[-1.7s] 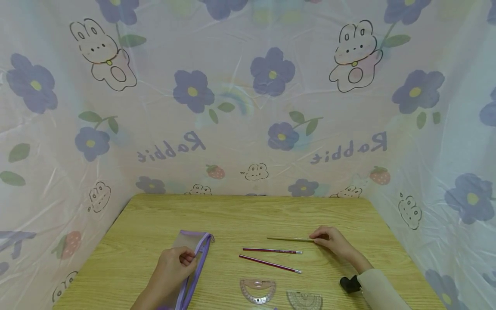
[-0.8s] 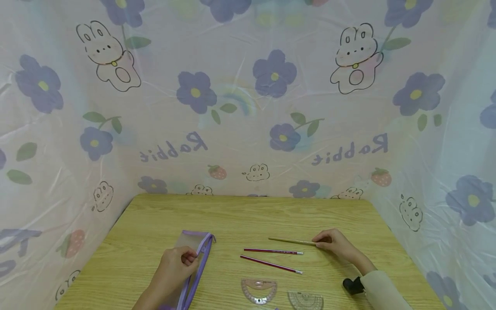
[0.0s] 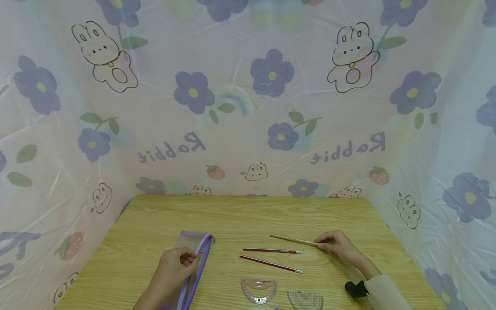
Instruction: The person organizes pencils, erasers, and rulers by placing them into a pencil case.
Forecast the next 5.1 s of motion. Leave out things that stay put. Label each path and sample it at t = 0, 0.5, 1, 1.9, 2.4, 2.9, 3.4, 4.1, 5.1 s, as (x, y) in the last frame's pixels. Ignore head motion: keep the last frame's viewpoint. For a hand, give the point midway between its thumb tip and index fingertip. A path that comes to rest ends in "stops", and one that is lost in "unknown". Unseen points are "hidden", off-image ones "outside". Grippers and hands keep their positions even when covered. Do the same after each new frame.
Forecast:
gold pencil: (296, 240) (296, 238) (291, 240) (276, 246) (273, 247) (265, 249) (259, 249) (246, 250) (234, 249)
right hand: (319, 245) (320, 245) (314, 247) (301, 251) (297, 252) (291, 254) (284, 254) (271, 255) (257, 255)

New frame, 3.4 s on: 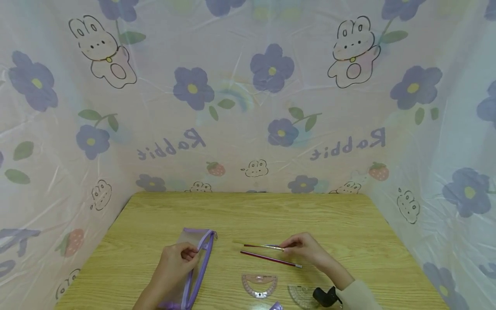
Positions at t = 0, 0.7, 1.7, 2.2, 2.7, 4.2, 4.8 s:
gold pencil: (260, 245) (246, 247) (234, 245) (228, 247) (225, 249) (222, 251) (219, 253)
right hand: (285, 250) (271, 251) (258, 251) (250, 252) (243, 253) (237, 257) (235, 260)

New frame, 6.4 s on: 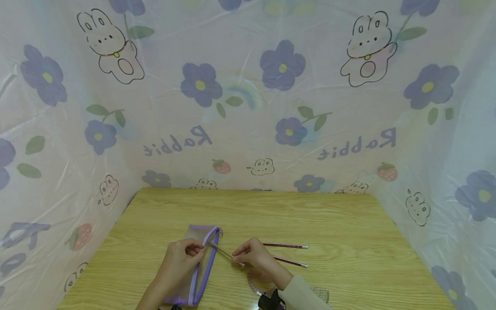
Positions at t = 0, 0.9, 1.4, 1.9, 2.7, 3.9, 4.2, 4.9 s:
gold pencil: (222, 252) (222, 254) (220, 253) (219, 253) (216, 253) (210, 258) (208, 259) (204, 259)
right hand: (234, 260) (228, 258) (225, 258) (223, 257) (219, 257) (213, 262) (211, 264) (204, 266)

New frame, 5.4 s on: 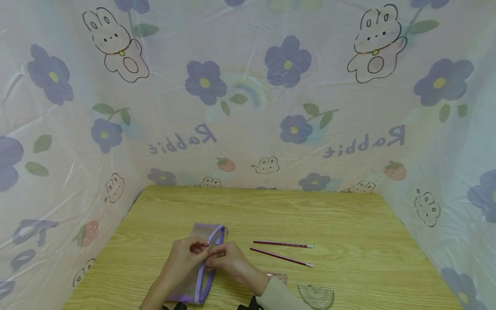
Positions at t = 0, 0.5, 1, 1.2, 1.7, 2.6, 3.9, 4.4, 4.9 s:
right hand: (206, 263) (209, 260) (214, 258) (216, 257) (223, 253) (239, 244) (262, 235) (271, 233) (279, 231)

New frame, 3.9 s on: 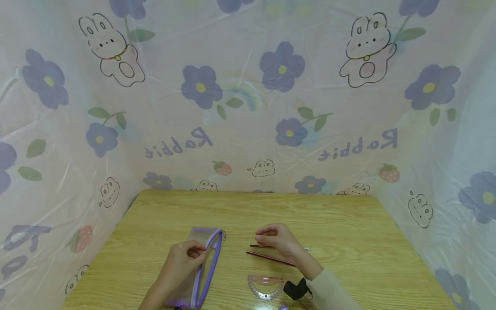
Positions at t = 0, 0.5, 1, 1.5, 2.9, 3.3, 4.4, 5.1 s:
red striped pencil: (262, 246) (262, 246) (262, 246) (262, 246) (262, 246) (262, 246) (284, 241) (283, 239)
right hand: (258, 238) (268, 236) (275, 234) (281, 233) (299, 239) (303, 242) (304, 248) (304, 249)

